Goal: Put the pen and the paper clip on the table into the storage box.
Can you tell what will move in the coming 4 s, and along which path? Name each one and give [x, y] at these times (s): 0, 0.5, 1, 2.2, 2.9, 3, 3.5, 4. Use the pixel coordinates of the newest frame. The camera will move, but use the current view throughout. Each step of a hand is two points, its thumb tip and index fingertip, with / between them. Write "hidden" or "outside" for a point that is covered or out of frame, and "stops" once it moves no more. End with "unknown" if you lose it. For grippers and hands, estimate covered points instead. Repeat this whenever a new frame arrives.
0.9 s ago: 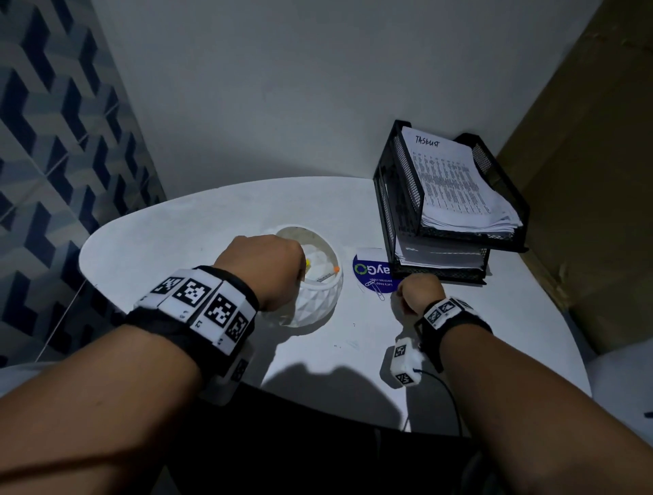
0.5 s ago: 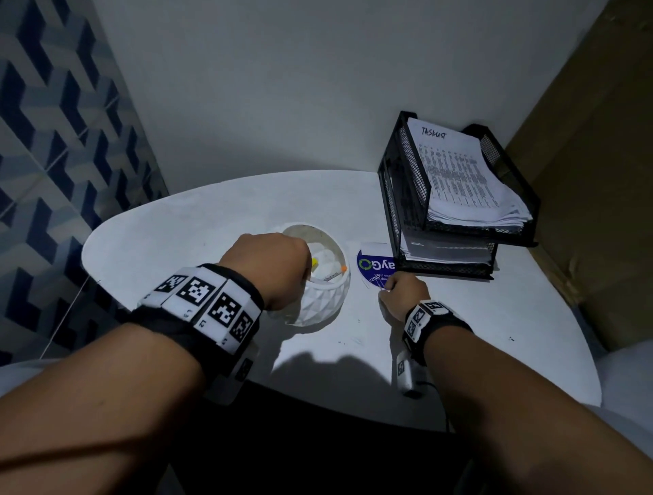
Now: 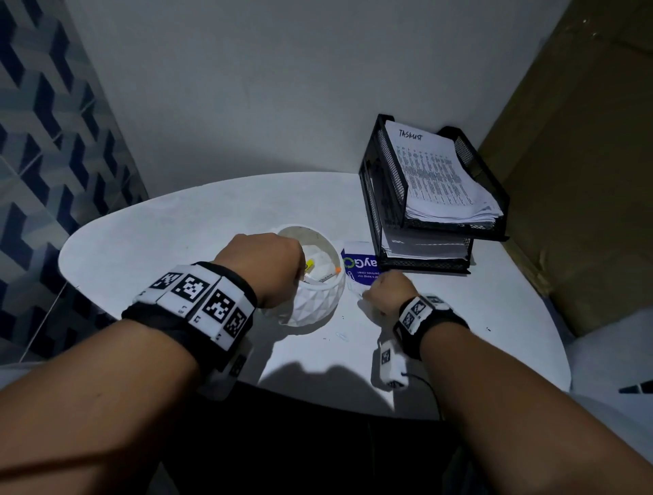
white faceted round storage box: [307, 277] [310, 278] [302, 272] [290, 270] [302, 273] [299, 272] [277, 250] [311, 286]
small wire paper clip: [336, 262] [311, 242] hidden hidden hidden hidden hidden hidden
left hand: [278, 291]/[292, 281] [280, 293]/[296, 282] [274, 284]/[288, 277] [265, 279]/[281, 273] [277, 288]/[289, 279] [275, 287]/[286, 278] [259, 268]/[265, 255] [289, 292]/[298, 286]
right hand: [365, 298]/[371, 300] [323, 245]/[310, 237] [347, 340]/[338, 329] [349, 279]/[352, 279] [373, 288]/[371, 292] [372, 284]/[368, 290] [353, 306]/[355, 308] [350, 242]/[348, 245]

